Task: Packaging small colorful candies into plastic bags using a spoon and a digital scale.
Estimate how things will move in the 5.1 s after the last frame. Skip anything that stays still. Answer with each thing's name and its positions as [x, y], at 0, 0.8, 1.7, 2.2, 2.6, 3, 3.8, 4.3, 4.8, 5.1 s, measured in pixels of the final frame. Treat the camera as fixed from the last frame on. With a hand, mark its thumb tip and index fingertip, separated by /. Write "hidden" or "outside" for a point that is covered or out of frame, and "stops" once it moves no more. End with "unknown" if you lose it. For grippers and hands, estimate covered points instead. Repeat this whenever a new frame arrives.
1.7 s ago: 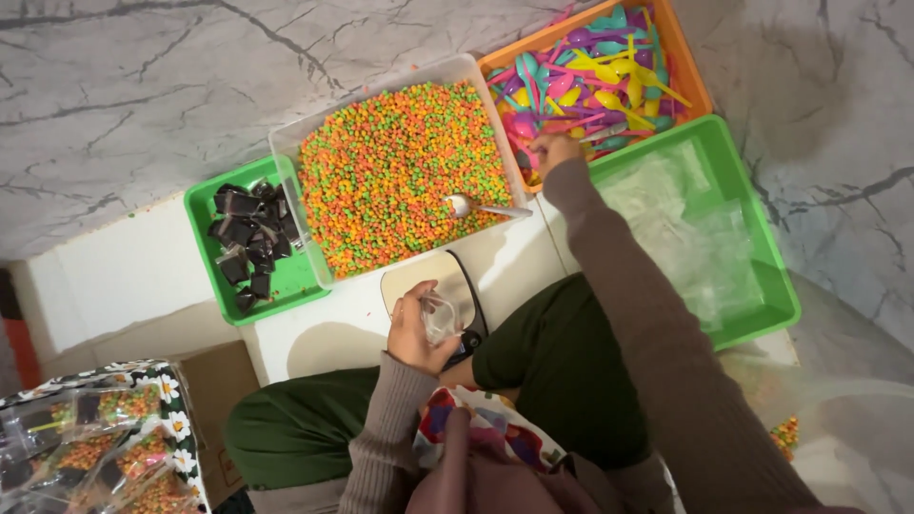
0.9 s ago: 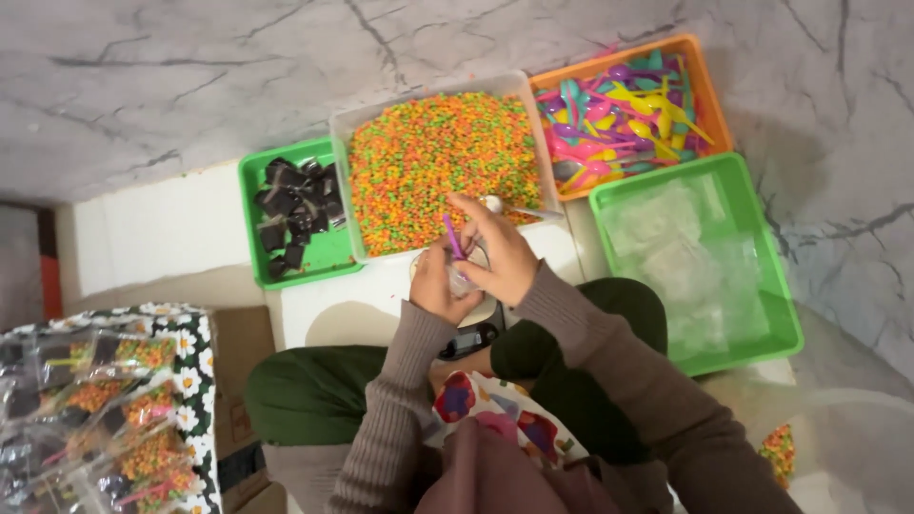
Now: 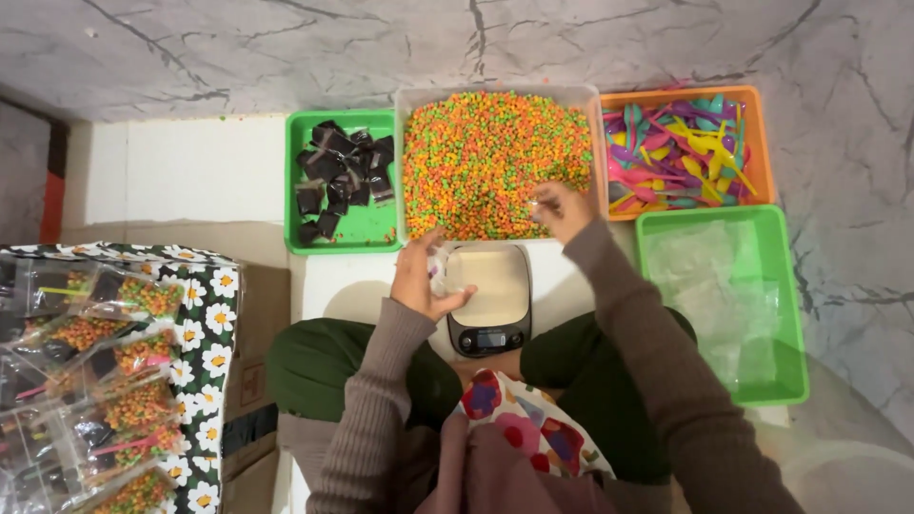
clear plastic zip bag: [437, 270] [449, 263] [426, 268] [429, 250] [449, 193] [480, 186] [446, 189] [453, 183] [468, 176] [483, 176]
metal spoon: [540, 208] [557, 220] [558, 213] [512, 198] [517, 171] [510, 165] [514, 195] [514, 167] [528, 156] [500, 173]
left hand: [474, 292]/[437, 229] [465, 295]/[441, 228] [448, 289]/[427, 238] [448, 272]/[427, 220] [458, 213]/[443, 166] [488, 203]/[473, 172] [458, 193]/[441, 163] [461, 203]/[448, 160] [479, 196]/[460, 152] [490, 195]/[476, 152]
right hand: [535, 212]/[533, 192] [443, 275]/[440, 225] [587, 223]/[582, 204] [536, 186]/[528, 187] [568, 162]/[556, 162] [532, 154]/[524, 154] [540, 188]/[530, 186] [567, 155]/[551, 156] [586, 144]/[573, 143] [521, 163]/[512, 156]

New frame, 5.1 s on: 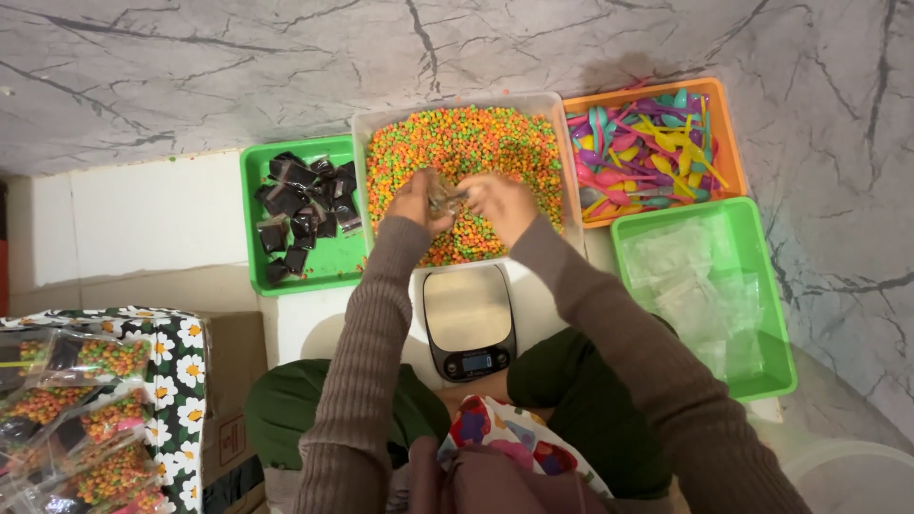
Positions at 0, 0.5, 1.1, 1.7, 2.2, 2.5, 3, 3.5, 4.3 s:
clear plastic zip bag: [441, 198] [423, 198] [415, 207] [434, 207] [436, 199] [423, 220] [460, 298] [454, 320] [460, 306]
metal spoon: [456, 197] [549, 196] [482, 209] [483, 177] [454, 200] [530, 198] [529, 220] stops
left hand: [450, 217]/[432, 174] [437, 210]/[414, 171] [426, 229]/[408, 178] [444, 214]/[425, 178] [446, 211]/[434, 170] [448, 237]/[417, 192] [487, 311]/[445, 274] [419, 342]/[366, 298] [377, 334]/[340, 308]
right hand: [475, 185]/[466, 178] [570, 179]/[570, 188] [519, 198]/[509, 198] [532, 152]/[520, 155] [477, 198]/[462, 195] [569, 201]/[564, 197] [500, 317]/[505, 296] [490, 318]/[490, 313] [505, 293]/[514, 281]

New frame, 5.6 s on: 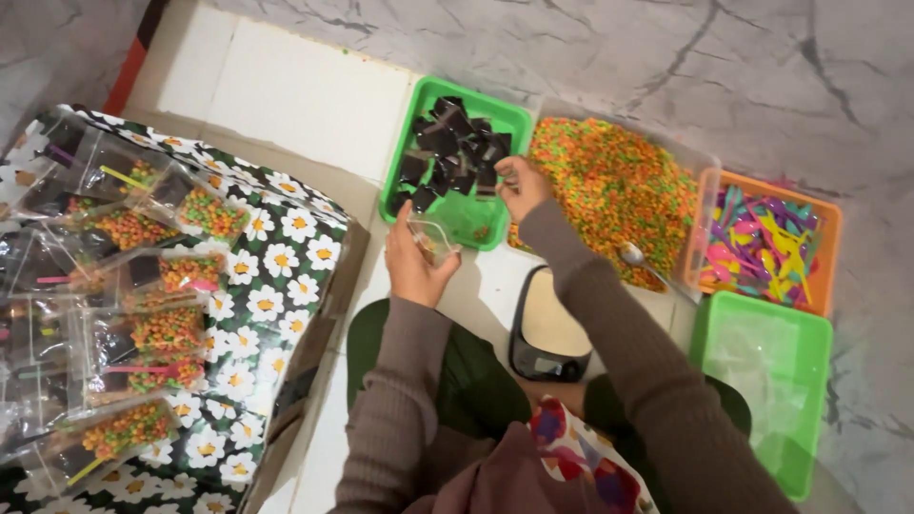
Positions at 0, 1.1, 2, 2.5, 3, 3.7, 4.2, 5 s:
clear plastic zip bag: [431, 240] [449, 244] [531, 298] [545, 384] [551, 384] [541, 384] [508, 368] [152, 303]
purple plastic spoon: hidden hidden hidden [530, 393] [546, 390] [534, 387] [511, 362] [188, 292]
dark chocolate sachet: [487, 177] [476, 198] [551, 322] [593, 403] [598, 404] [574, 400] [520, 375] [115, 327]
left hand: [461, 256]/[410, 201] [470, 265]/[430, 206] [567, 342]/[545, 270] [597, 387]/[600, 362] [605, 389]/[604, 379] [570, 383]/[566, 375] [528, 361]/[521, 367] [148, 335]/[100, 339]
right hand: [497, 188]/[498, 170] [491, 199]/[501, 177] [575, 357]/[598, 293] [630, 421]/[643, 340] [631, 396]/[673, 337] [594, 392]/[626, 323] [535, 348]/[562, 273] [649, 267]/[666, 249]

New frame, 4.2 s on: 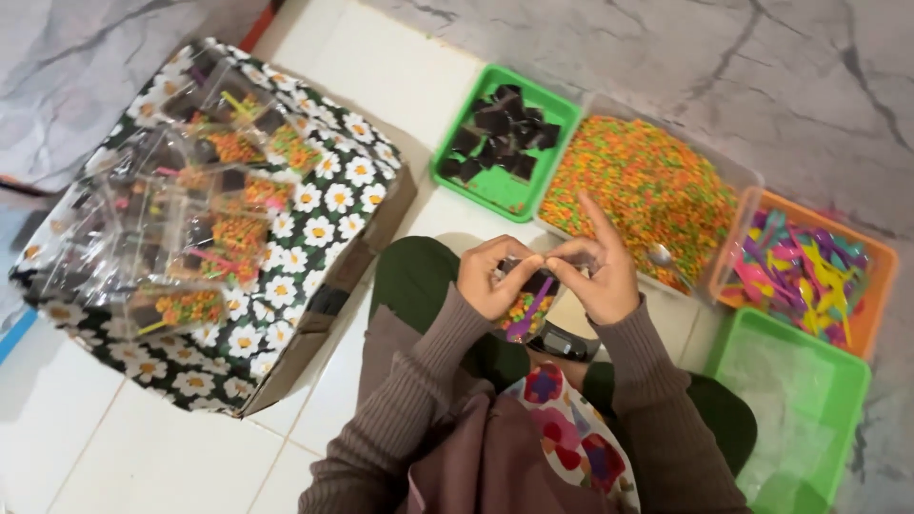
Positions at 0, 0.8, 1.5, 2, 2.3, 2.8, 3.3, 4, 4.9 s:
clear plastic zip bag: [526, 300] [236, 208] [225, 196] [217, 203] [235, 192] stops
purple plastic spoon: [530, 308] [257, 215] [247, 207] [241, 202] stops
dark chocolate sachet: [533, 281] [223, 204] hidden hidden hidden hidden hidden hidden hidden
left hand: [541, 260]/[534, 266] [241, 218]/[208, 211] [271, 225]/[272, 194] [277, 206]/[261, 183] [274, 200]/[253, 176] [464, 272]/[460, 248] [482, 269]/[480, 258] [484, 266]/[479, 256] [765, 466]/[811, 373]
right hand: [550, 262]/[582, 193] [678, 254]/[697, 238] [708, 312]/[717, 305] [702, 314]/[704, 308] [699, 309]/[705, 303] [762, 354]/[774, 347] [735, 429]/[787, 440] [796, 425]/[799, 420] [790, 417]/[812, 391]

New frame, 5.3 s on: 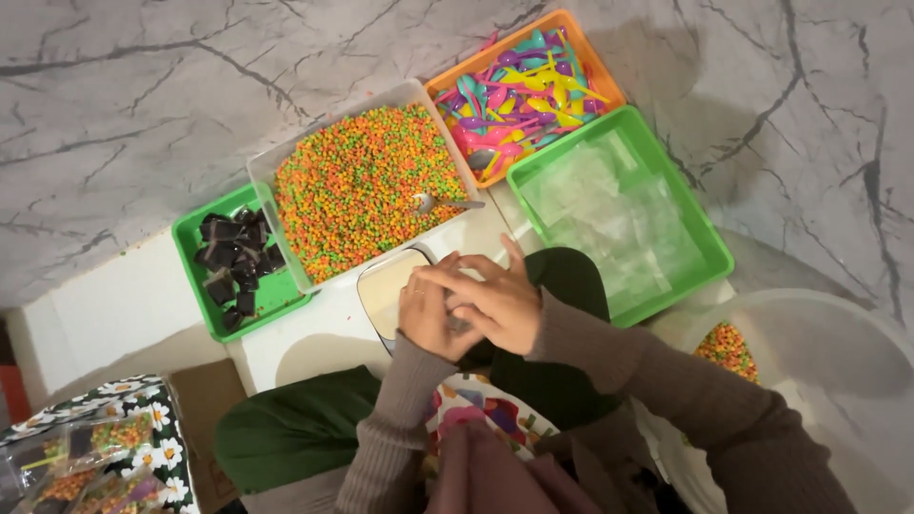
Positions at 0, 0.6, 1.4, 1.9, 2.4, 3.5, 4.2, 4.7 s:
metal spoon: [443, 203] [443, 203] [443, 203] [443, 203] [455, 217] [398, 212] [356, 207] [449, 205]
clear plastic zip bag: [460, 311] [422, 300] [412, 292] [380, 339] [316, 342] [297, 302] [343, 234] [318, 246]
pink plastic spoon: hidden [484, 133] [461, 152] [379, 343] [310, 346] hidden hidden hidden
left hand: [493, 316]/[457, 257] [447, 304]/[415, 261] [440, 295]/[400, 252] [416, 351]/[395, 303] [345, 350]/[316, 305] [323, 308]/[279, 272] [358, 240]/[324, 207] [335, 257]/[300, 224]
right hand: [454, 307]/[429, 269] [509, 152]/[503, 139] [472, 142]/[475, 101] [372, 333]/[374, 339] [468, 228]/[466, 200] [417, 191]/[408, 195] [347, 198]/[340, 201] [450, 180]/[459, 187]

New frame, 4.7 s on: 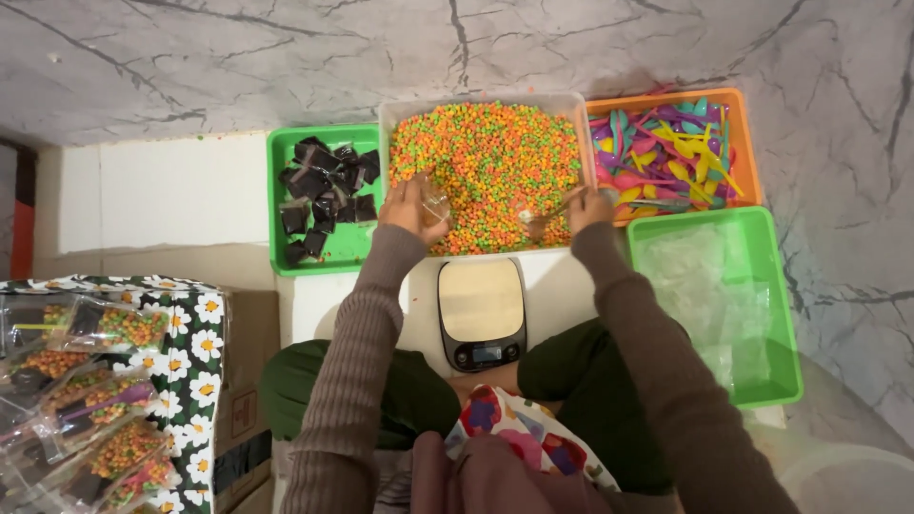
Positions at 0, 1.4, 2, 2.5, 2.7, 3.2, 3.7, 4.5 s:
metal spoon: [551, 214] [488, 173] [509, 204] [504, 171] [500, 167] [465, 199] [561, 225] [546, 229]
clear plastic zip bag: [434, 207] [456, 193] [431, 199] [434, 201] [444, 200] [451, 193] [431, 234] [465, 313]
left hand: [448, 224]/[426, 178] [468, 210]/[447, 160] [445, 217]/[424, 165] [443, 219]/[426, 170] [452, 215]/[437, 166] [463, 208]/[444, 158] [468, 237]/[426, 211] [488, 317]/[442, 275]
right hand: [576, 194]/[577, 203] [516, 160]/[511, 156] [532, 198]/[524, 194] [554, 158]/[543, 158] [550, 147]/[539, 149] [472, 201]/[461, 196] [585, 227]/[584, 224] [464, 333]/[459, 316]

